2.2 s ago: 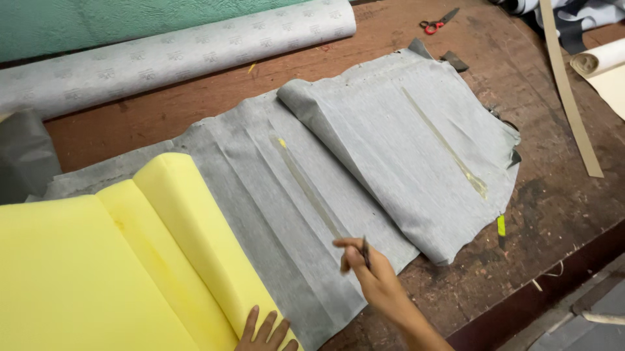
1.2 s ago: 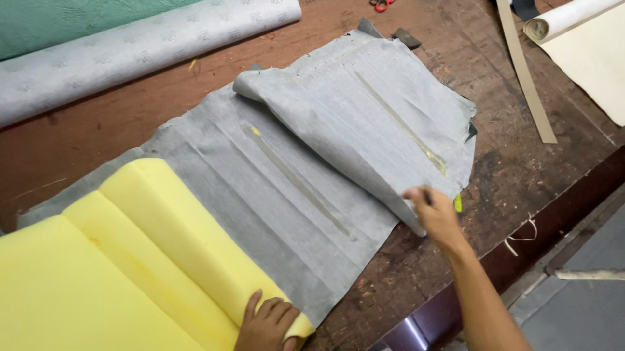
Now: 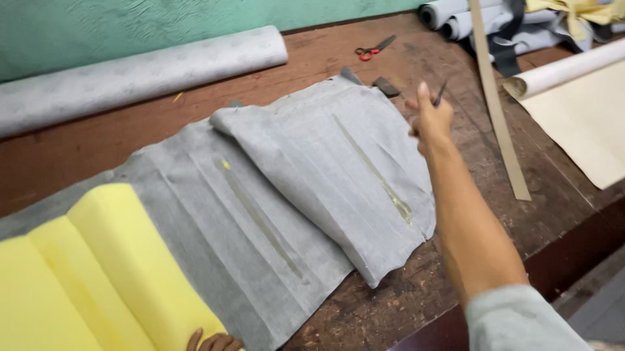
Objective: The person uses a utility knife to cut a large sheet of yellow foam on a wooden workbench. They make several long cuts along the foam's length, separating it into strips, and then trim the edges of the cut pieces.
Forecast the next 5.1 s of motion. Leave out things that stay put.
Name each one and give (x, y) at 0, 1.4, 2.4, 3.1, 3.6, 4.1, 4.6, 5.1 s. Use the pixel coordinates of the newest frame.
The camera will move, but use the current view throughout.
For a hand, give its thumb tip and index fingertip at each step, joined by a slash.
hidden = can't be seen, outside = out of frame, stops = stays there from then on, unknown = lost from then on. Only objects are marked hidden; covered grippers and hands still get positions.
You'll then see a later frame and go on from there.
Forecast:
yellow foam sheet: (59, 302) outside outside outside outside outside outside outside
blue thread snips: (439, 95) (184, 293) (180, 300) outside outside outside outside outside
left hand: (245, 341)/(239, 336) outside outside outside outside outside outside outside
right hand: (423, 87)/(416, 96) (167, 293)/(172, 278) (170, 316)/(175, 298) outside outside outside outside outside

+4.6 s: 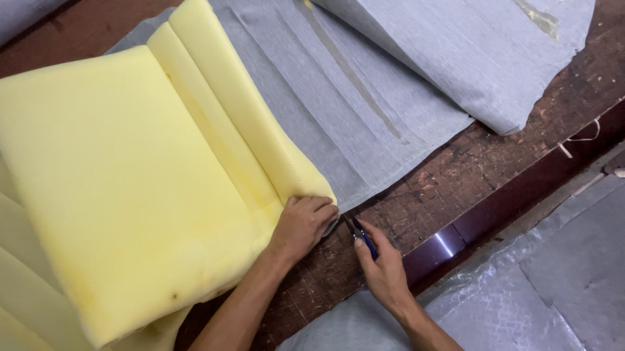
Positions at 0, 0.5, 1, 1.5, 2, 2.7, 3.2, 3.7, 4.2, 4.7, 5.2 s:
blue thread snips: (360, 235) (353, 234) (355, 233) (351, 233) (349, 236) (348, 236) (347, 237) (347, 236) (345, 234) (362, 212) (347, 217)
left hand: (336, 217)/(335, 212) (331, 216)/(334, 209) (337, 230)/(333, 217) (333, 225)/(333, 218) (332, 221)/(330, 213) (330, 225)/(331, 217) (329, 224)/(329, 216) (329, 229)/(330, 221) (322, 217)/(328, 211) (332, 215)/(330, 197) (330, 226)/(327, 213)
right hand: (357, 241)/(359, 224) (351, 238)/(351, 218) (354, 240)/(353, 226) (361, 230)/(345, 247) (359, 234)/(347, 249) (356, 235)/(343, 249) (356, 236)/(343, 250) (354, 233)/(342, 246) (356, 235)/(343, 249) (366, 220)/(358, 216) (351, 229)/(353, 205)

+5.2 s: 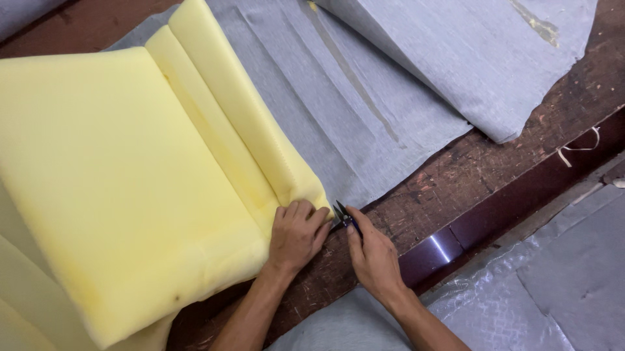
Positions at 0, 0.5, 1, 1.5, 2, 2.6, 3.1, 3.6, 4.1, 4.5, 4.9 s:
blue thread snips: (346, 216) (345, 229) (343, 224) (342, 225) (344, 226) (345, 230) (341, 229) (339, 226) (339, 224) (337, 217) (333, 215)
left hand: (329, 225)/(326, 212) (328, 231)/(322, 220) (329, 230)/(324, 218) (330, 229)/(325, 218) (325, 230)/(318, 222) (322, 223)/(315, 219) (318, 220)/(312, 215) (322, 225)/(315, 218) stops
right hand: (350, 229)/(352, 205) (346, 243)/(348, 216) (346, 240)/(348, 215) (341, 235)/(345, 211) (342, 236)/(346, 218) (340, 238)/(346, 216) (338, 238)/(344, 216) (336, 233)/(342, 211) (335, 231)/(341, 209) (333, 223)/(339, 202) (329, 224)/(336, 203)

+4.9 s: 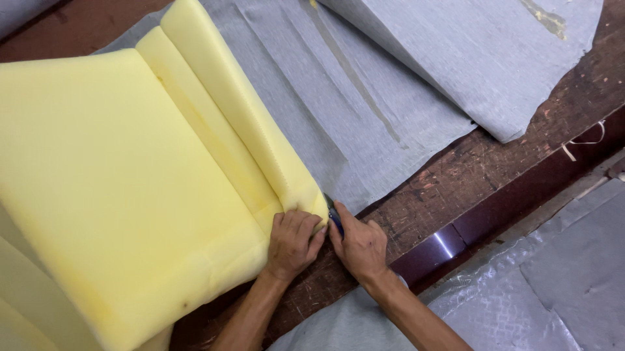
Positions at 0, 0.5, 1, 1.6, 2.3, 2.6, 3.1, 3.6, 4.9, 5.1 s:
blue thread snips: (334, 214) (335, 214) (332, 214) (327, 204) (328, 201) (323, 194) (327, 195) (321, 192) (314, 178) (313, 176)
left hand: (324, 229)/(318, 219) (308, 214)/(301, 211) (315, 220)/(308, 214) (312, 218)/(305, 213) (305, 219)/(300, 215) (308, 222)/(303, 218) (291, 223)/(296, 210) (299, 231)/(305, 215) (295, 234)/(301, 219) (292, 235)/(299, 221)
right hand: (330, 223)/(337, 202) (331, 222)/(339, 204) (330, 223)/(337, 197) (325, 210)/(329, 191) (325, 207)/(330, 186) (320, 203)/(325, 183) (324, 203)/(329, 183) (317, 200)/(322, 179) (309, 183)/(315, 165) (309, 180)/(315, 164)

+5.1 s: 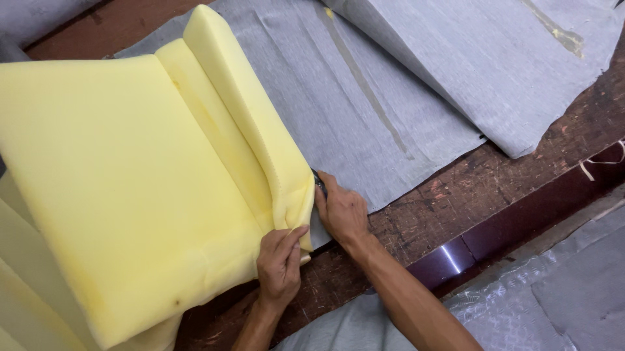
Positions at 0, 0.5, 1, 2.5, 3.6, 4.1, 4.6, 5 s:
yellow foam sheet: (151, 180) (149, 166) (149, 175) (153, 163) (151, 177) (166, 153) (167, 170) (151, 163)
blue thread snips: (319, 184) (319, 194) (323, 201) (298, 148) (268, 96) (271, 99) (274, 111) (268, 96)
left hand: (295, 243)/(302, 228) (321, 209)/(299, 187) (308, 211)/(290, 175) (278, 219)/(283, 202) (284, 221)/(279, 201) (282, 150)/(258, 116) (266, 101)/(250, 73) (244, 109)/(218, 72)
right hand: (315, 188)/(321, 172) (323, 209)/(321, 176) (322, 212)/(327, 187) (297, 160)/(303, 139) (268, 109)/(271, 85) (269, 112)/(271, 85) (274, 119)/(276, 97) (270, 109)/(271, 84)

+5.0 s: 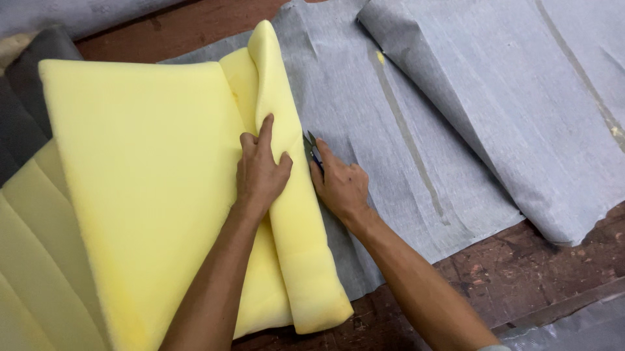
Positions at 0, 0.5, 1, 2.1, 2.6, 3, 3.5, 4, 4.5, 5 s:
yellow foam sheet: (181, 200) (180, 202) (184, 207) (190, 210) (191, 212) (195, 210) (195, 212) (193, 213) (194, 212) (189, 216)
blue thread snips: (313, 151) (303, 136) (301, 130) (301, 130) (299, 133) (299, 134) (297, 130) (311, 135) (328, 140) (306, 136)
left hand: (286, 158)/(267, 117) (285, 158)/(266, 120) (283, 160)/(264, 125) (280, 124)/(270, 91) (279, 125)/(269, 93) (278, 127)/(269, 96) (278, 128)/(270, 97) (273, 130)/(264, 96) (281, 143)/(266, 100) (275, 143)/(264, 98)
right hand: (313, 164)/(319, 140) (303, 147)/(308, 124) (302, 144)/(308, 120) (302, 145)/(307, 119) (302, 148)/(307, 123) (303, 147)/(306, 126) (301, 143)/(303, 122) (312, 145)/(315, 125) (324, 149)/(328, 142) (316, 140)/(301, 141)

